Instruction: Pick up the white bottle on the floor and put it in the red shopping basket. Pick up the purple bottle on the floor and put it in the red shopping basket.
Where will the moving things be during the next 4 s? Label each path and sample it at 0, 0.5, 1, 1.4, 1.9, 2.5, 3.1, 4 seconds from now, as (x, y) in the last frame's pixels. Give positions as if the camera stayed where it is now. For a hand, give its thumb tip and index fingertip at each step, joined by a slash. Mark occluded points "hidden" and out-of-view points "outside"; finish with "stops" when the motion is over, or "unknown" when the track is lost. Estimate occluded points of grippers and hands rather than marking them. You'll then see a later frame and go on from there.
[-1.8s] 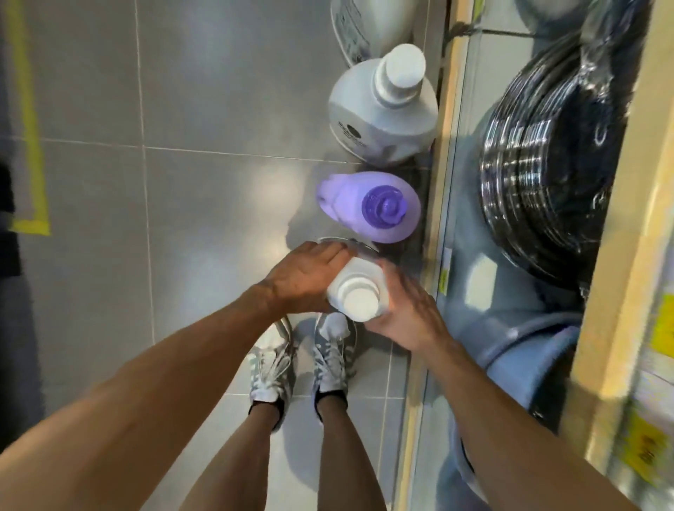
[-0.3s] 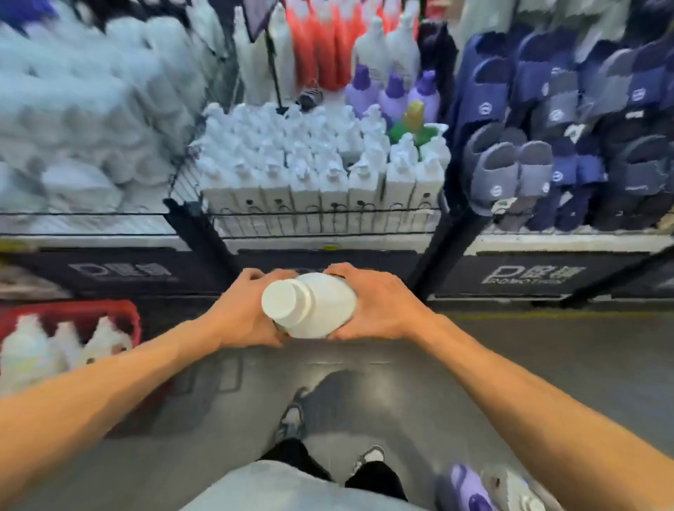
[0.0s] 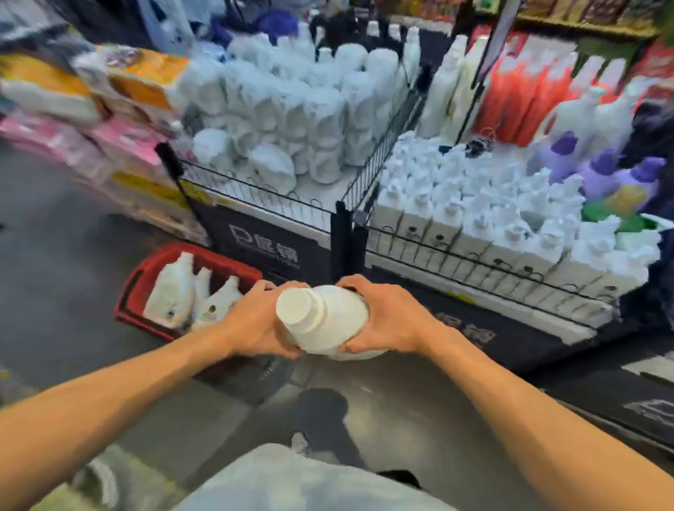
white detergent bottle: (331, 319) (149, 272) (130, 264) (149, 275) (198, 290) (201, 294) (201, 294) hidden
left hand: (301, 353)/(311, 289) (145, 310)/(148, 277) (117, 291)/(132, 270) (133, 287)/(154, 277) (190, 288)/(201, 280) (200, 266)/(213, 257) (214, 229)/(237, 220) (353, 440)/(395, 449)
right hand: (339, 347)/(335, 283) (165, 292)/(159, 253) (130, 273)/(138, 256) (135, 283)/(165, 270) (212, 294)/(225, 293) (221, 279)/(233, 277) (222, 277)/(246, 275) outside

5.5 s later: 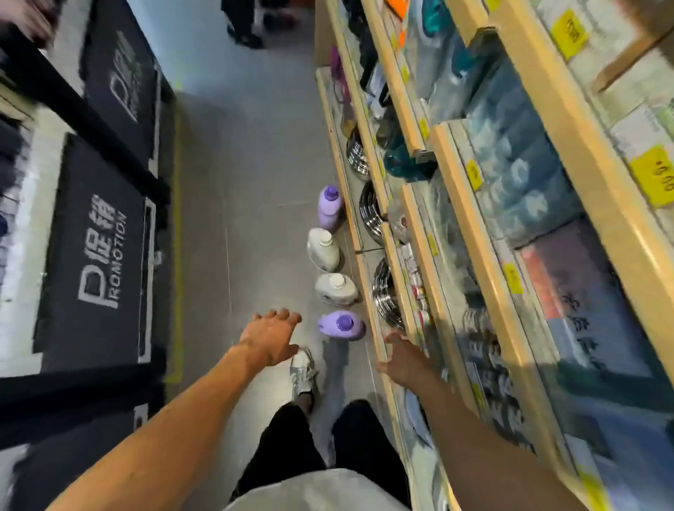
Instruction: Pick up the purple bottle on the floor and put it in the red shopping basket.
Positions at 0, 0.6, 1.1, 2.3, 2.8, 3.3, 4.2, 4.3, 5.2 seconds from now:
purple detergent bottle: (341, 325) (341, 325) (340, 333) (131, 275) outside hidden hidden hidden hidden
left hand: (299, 346)/(298, 317) (322, 341)/(325, 317) (336, 338)/(335, 315) (150, 312)/(61, 262) outside unknown
right hand: (371, 367)/(384, 343) (348, 341)/(356, 315) (345, 341)/(348, 314) (169, 275)/(98, 247) outside unknown

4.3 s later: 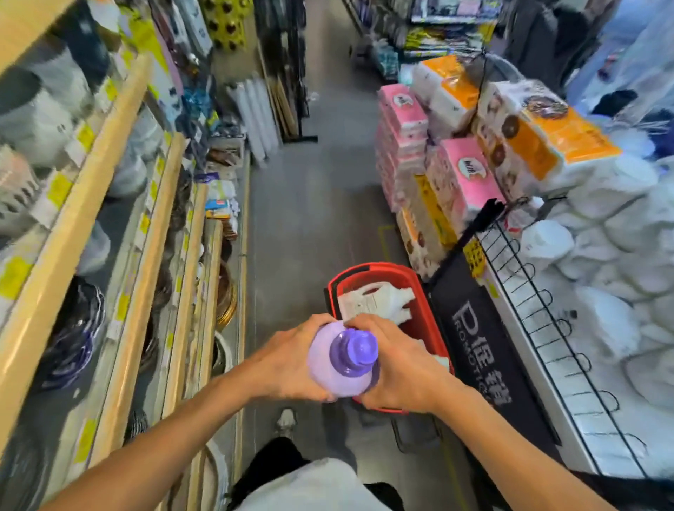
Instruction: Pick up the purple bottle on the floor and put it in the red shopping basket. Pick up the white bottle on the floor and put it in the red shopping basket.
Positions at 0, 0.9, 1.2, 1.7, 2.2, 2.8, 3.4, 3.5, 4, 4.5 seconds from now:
purple detergent bottle: (342, 359) (366, 234) (375, 246) (381, 246) (377, 256) (379, 236) hidden hidden hidden hidden
left hand: (340, 398)/(344, 321) (348, 257)/(378, 246) (353, 263)/(381, 262) (371, 268)/(390, 271) (365, 257)/(376, 256) (413, 279)/(434, 285) outside outside outside unknown
right hand: (354, 385)/(346, 325) (350, 274)/(371, 252) (353, 280)/(377, 266) (374, 273)/(389, 272) (379, 267)/(397, 269) (392, 342)/(412, 355) outside outside outside unknown

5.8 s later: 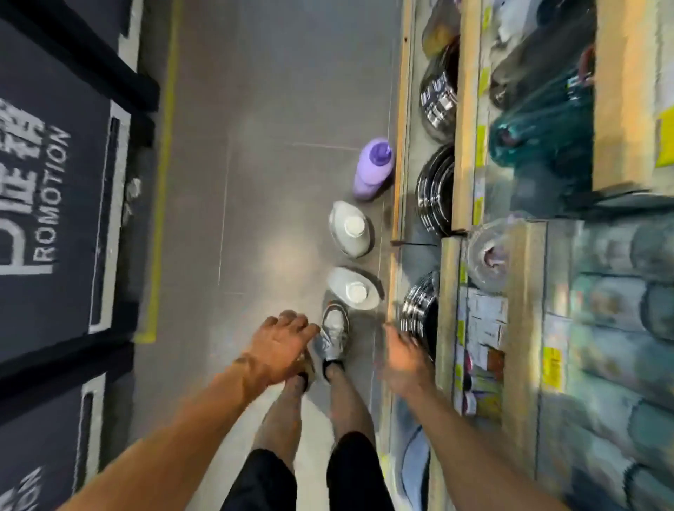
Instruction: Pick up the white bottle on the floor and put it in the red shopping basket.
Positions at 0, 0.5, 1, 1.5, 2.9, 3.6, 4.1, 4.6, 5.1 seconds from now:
white detergent bottle: (353, 289) (354, 296) (349, 296) (320, 286) hidden outside outside outside outside
left hand: (296, 377)/(307, 341) (335, 309)/(348, 274) (338, 302)/(345, 272) (293, 311)/(294, 256) unknown
right hand: (370, 363)/(384, 323) (352, 316)/(372, 284) (348, 312)/(361, 280) (318, 322)/(325, 251) unknown

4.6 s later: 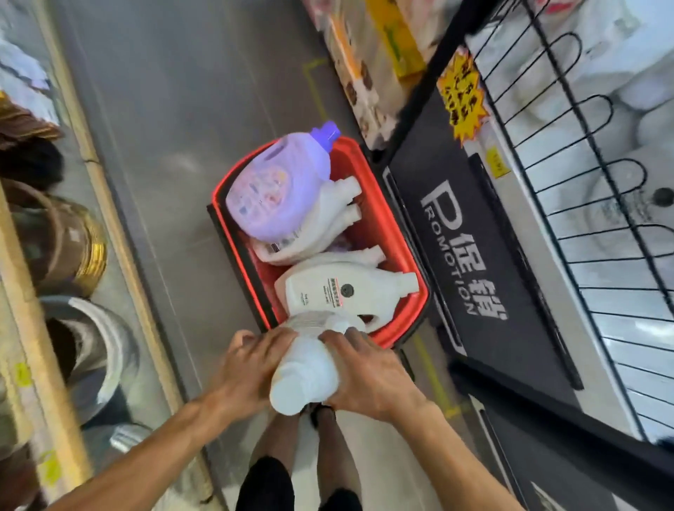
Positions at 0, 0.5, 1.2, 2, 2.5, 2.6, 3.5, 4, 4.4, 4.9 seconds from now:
white detergent bottle: (311, 361) (320, 376) (326, 384) (321, 388) (333, 435) stops
left hand: (287, 414)/(288, 344) (277, 423)/(303, 378) (283, 443)/(311, 382) (271, 458)/(299, 391) (400, 506)/(448, 444) outside unknown
right hand: (313, 398)/(323, 337) (335, 435)/(328, 374) (344, 443)/(336, 380) (365, 453)/(353, 390) outside outside unknown

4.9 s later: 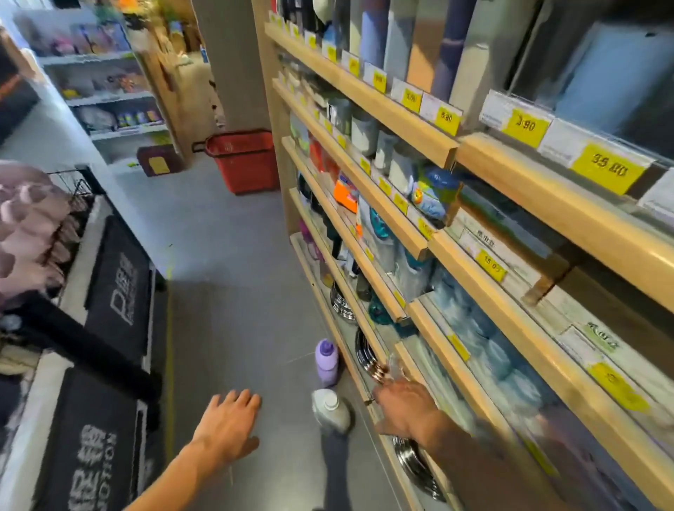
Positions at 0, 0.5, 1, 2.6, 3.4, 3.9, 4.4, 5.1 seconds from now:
white detergent bottle: (331, 411) (331, 411) (331, 411) hidden outside hidden hidden hidden
left hand: (261, 445)/(257, 405) (288, 359)/(293, 341) (305, 414)/(313, 388) unknown
right hand: (376, 424)/(379, 398) (338, 390)/(349, 368) (332, 430)/(343, 404) unknown

